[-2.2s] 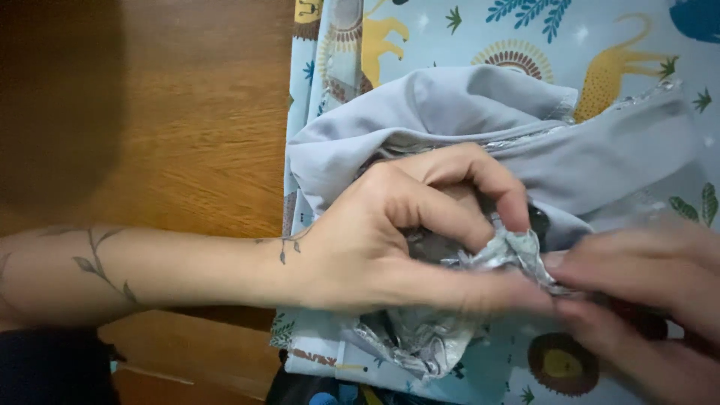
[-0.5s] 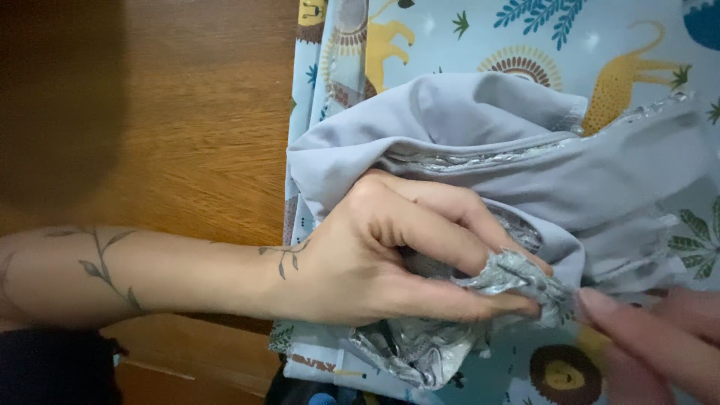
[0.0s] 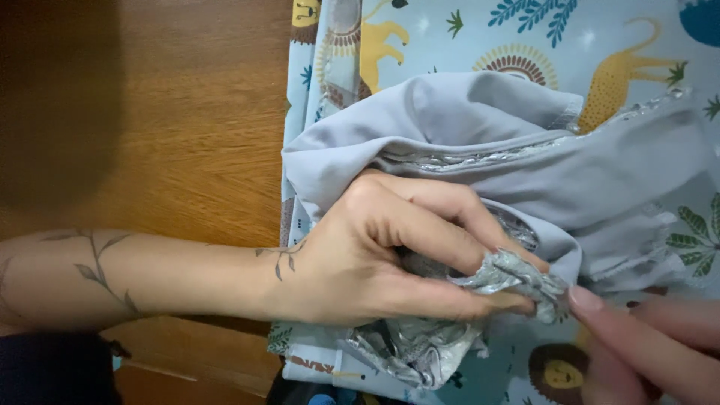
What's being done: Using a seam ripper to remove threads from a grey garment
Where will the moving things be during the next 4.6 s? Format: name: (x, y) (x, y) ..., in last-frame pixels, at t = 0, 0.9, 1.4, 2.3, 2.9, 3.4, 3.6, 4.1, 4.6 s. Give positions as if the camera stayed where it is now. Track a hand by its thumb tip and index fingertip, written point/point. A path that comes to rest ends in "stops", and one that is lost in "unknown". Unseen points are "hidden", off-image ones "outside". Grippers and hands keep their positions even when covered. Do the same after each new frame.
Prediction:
seam ripper: hidden hidden (640, 367) (656, 361) (648, 361) hidden hidden hidden (655, 359)
left hand: (503, 319)/(518, 285) (506, 317)/(511, 290) (510, 308)/(527, 278) (513, 313)/(506, 294) (514, 326)/(527, 302) (520, 310)/(533, 279) (517, 305)/(528, 279) (514, 302)/(513, 289) (511, 303)/(478, 298)
right hand: (597, 344)/(566, 290) (593, 336)/(559, 276) (588, 322)/(582, 273) (589, 330)/(587, 276) (568, 323)/(623, 364) (601, 348)/(626, 334) (595, 326)/(586, 298) (607, 319)/(589, 293) (619, 309)/(587, 287)

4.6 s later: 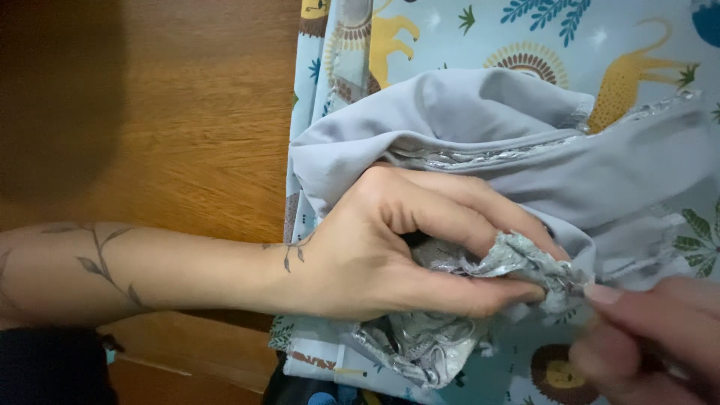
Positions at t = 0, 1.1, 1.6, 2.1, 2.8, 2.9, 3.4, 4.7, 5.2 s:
grey garment with silver lining: (497, 194) (497, 194) (504, 195) (502, 195) (504, 196) (503, 197) (499, 196) (520, 223) (528, 229)
seam ripper: (658, 360) hidden hidden (631, 327) (598, 294) (607, 303) (672, 356) hidden hidden
left hand: (522, 302)/(488, 296) (523, 312)/(534, 285) (530, 310)/(530, 289) (530, 311)/(541, 284) (530, 312)/(533, 287) (527, 309)/(533, 287) (528, 316)/(512, 293) (536, 303)/(536, 289) (523, 299)/(526, 284)
right hand: (622, 310)/(591, 288) (593, 360)/(616, 338) unknown

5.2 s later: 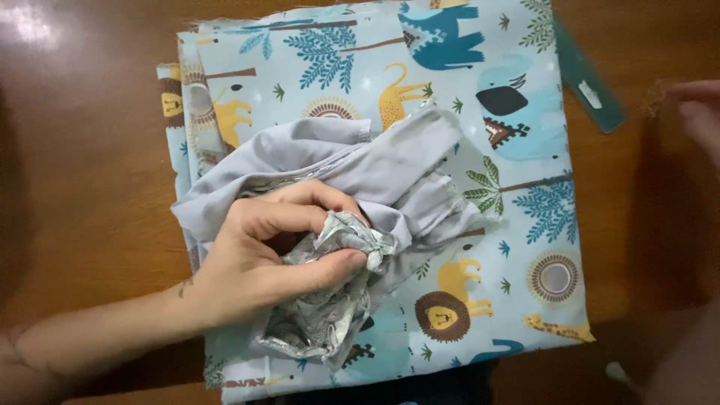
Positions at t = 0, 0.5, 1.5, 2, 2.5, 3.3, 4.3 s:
grey garment with silver lining: (349, 214) (337, 220) (365, 211) (357, 202) (349, 213) (357, 205) (320, 203)
left hand: (360, 261)/(361, 251) (348, 275)/(335, 271) (346, 285)/(355, 262) (331, 242)/(331, 220) (357, 302)/(346, 185) (349, 258)/(368, 245) (348, 276)/(349, 259)

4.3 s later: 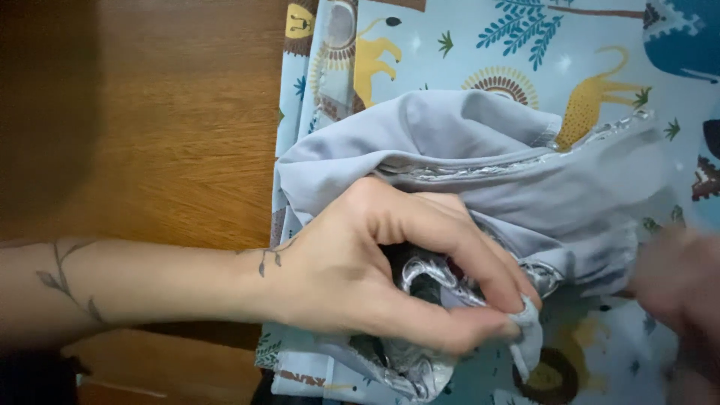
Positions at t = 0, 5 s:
grey garment with silver lining: (478, 214) (463, 208)
left hand: (502, 333)/(510, 310) (486, 315)/(501, 297)
right hand: (617, 218)/(622, 224) (610, 331)/(584, 300)

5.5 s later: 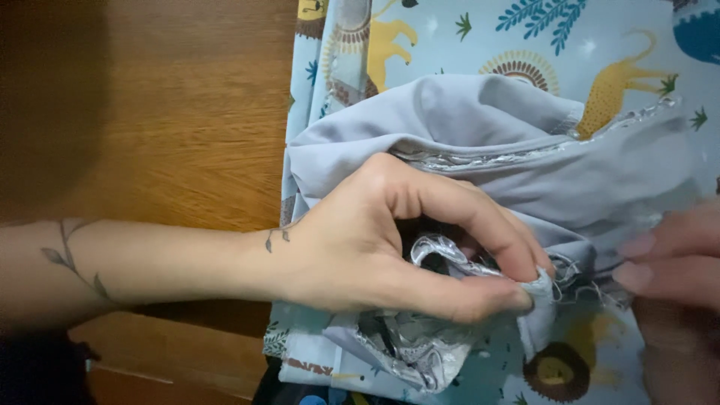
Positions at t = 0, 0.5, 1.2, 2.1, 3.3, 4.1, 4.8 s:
grey garment with silver lining: (489, 197) (492, 202) (503, 206) (562, 210) (564, 229) (558, 217) (543, 205)
left hand: (509, 306)/(522, 288) (515, 307)/(534, 290) (523, 307)/(533, 288) (535, 297)/(539, 286) (534, 314)/(534, 307) (549, 307)/(545, 291) (549, 311)/(566, 293)

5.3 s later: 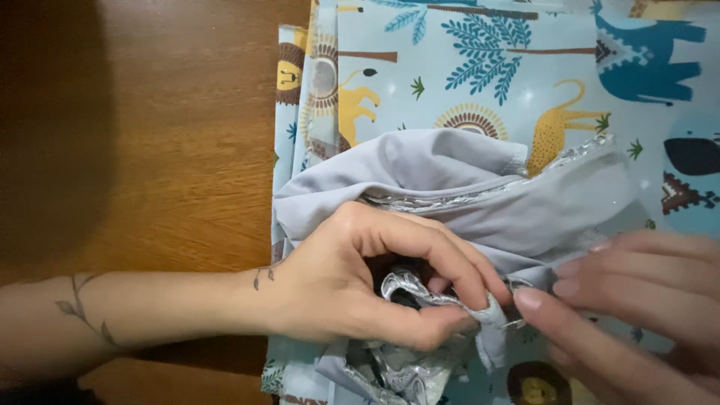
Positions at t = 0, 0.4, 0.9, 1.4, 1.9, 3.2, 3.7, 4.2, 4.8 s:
left hand: (468, 323)/(482, 312) (468, 325)/(484, 314) (466, 326)/(479, 315) (468, 329)/(483, 312) (470, 338)/(481, 324) (464, 341)/(472, 323) (465, 340)/(471, 323) (472, 343)/(476, 327) (472, 340)/(474, 324)
right hand: (549, 340)/(524, 301) (544, 344)/(519, 305) (561, 348)/(542, 315) (522, 370)/(536, 302) (584, 332)/(547, 329) (570, 326)/(535, 304) (603, 338)/(563, 308) (537, 352)/(510, 299) (565, 333)/(566, 296)

